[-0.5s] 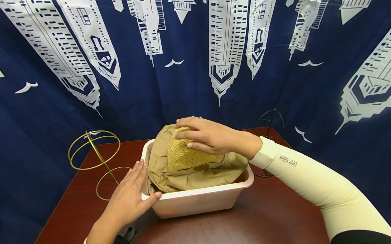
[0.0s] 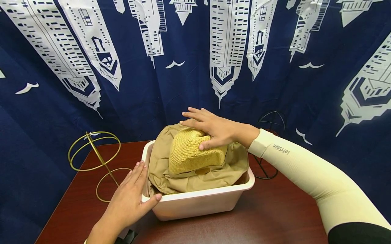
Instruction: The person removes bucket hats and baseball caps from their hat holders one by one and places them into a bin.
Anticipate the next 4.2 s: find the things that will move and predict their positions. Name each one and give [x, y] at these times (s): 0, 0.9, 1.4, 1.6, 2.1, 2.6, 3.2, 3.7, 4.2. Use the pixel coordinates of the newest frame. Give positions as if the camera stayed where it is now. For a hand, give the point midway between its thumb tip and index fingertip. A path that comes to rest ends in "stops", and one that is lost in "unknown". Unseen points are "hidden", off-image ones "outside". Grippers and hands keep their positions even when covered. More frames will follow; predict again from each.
yellow knitted bucket hat: [195, 151] [189, 167] [187, 170] [187, 171] [186, 174] [187, 175] [190, 165] stops
right hand: [194, 136] [181, 172] [179, 176] [179, 176] [179, 179] [178, 178] [177, 152] [175, 140] [182, 163]

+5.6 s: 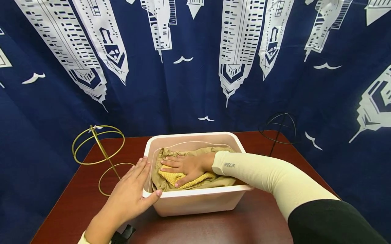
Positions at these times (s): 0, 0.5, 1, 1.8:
yellow knitted bucket hat: [185, 176] [188, 170] [190, 166] [188, 172]
right hand: [172, 177] [175, 169] [199, 149] [181, 170]

